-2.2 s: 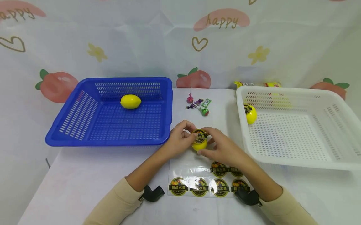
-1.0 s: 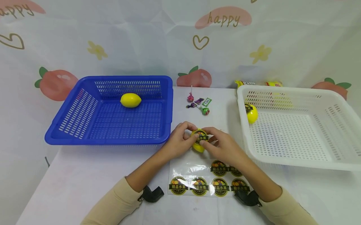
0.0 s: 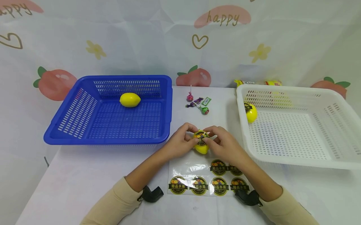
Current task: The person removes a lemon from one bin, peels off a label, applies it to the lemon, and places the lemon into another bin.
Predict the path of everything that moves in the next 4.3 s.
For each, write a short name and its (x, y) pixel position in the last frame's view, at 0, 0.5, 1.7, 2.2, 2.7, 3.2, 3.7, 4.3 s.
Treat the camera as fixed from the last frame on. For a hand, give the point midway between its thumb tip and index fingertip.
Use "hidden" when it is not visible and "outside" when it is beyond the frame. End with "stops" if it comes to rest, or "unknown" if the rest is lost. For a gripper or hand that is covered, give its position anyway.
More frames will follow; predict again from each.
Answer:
yellow lemon: (201, 143) (201, 143) (202, 141) (203, 143) (226, 131) (270, 123) (261, 141) (264, 141)
left hand: (196, 136) (194, 136) (194, 137) (190, 134) (176, 125) (176, 125) unknown
right hand: (203, 136) (205, 136) (200, 141) (200, 143) (226, 133) (267, 123) (256, 140) (253, 126)

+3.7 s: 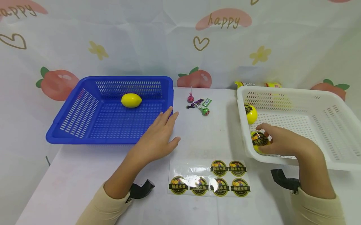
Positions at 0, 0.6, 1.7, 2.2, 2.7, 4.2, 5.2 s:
yellow lemon: (131, 100) (131, 100) (131, 100) (132, 101) (130, 112) (150, 112) (200, 136)
right hand: (256, 141) (253, 127) (225, 137) stops

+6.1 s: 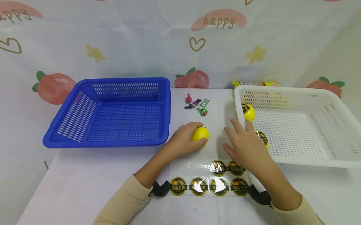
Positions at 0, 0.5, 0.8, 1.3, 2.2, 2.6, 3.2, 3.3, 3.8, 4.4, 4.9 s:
round black and gold sticker: (218, 168) (218, 168) (218, 168) (218, 168) (218, 168) (218, 168) (218, 168) (212, 165) (211, 165) (205, 141) (199, 138)
clear sticker sheet: (208, 178) (208, 178) (208, 178) (208, 178) (208, 178) (208, 178) (206, 176) (203, 175) stops
left hand: (203, 133) (205, 136) (205, 135) (202, 140) (202, 138) (212, 150) (206, 176) (204, 176) (207, 168) (205, 143) (199, 139)
right hand: (225, 138) (224, 138) (224, 138) (224, 138) (225, 138) (223, 139) (218, 175) (218, 174) (219, 169) (220, 170) (209, 150)

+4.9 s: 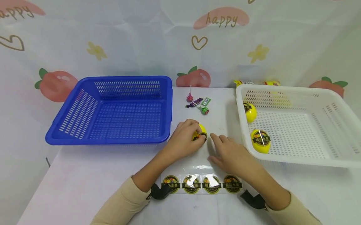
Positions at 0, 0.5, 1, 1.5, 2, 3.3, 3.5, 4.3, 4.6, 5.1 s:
yellow lemon: (199, 133) (204, 140) (204, 141) (204, 142) (205, 142) (204, 144) (204, 144) (204, 145) (205, 145) (208, 146)
round black and gold sticker: (200, 136) (204, 141) (204, 140) (204, 137) (205, 138) (204, 139) (204, 139) (204, 142) (204, 141) (210, 144)
right hand: (210, 149) (204, 141) (204, 143) (205, 144) (204, 145) (203, 141) (204, 139) (207, 140) (207, 137) (202, 147)

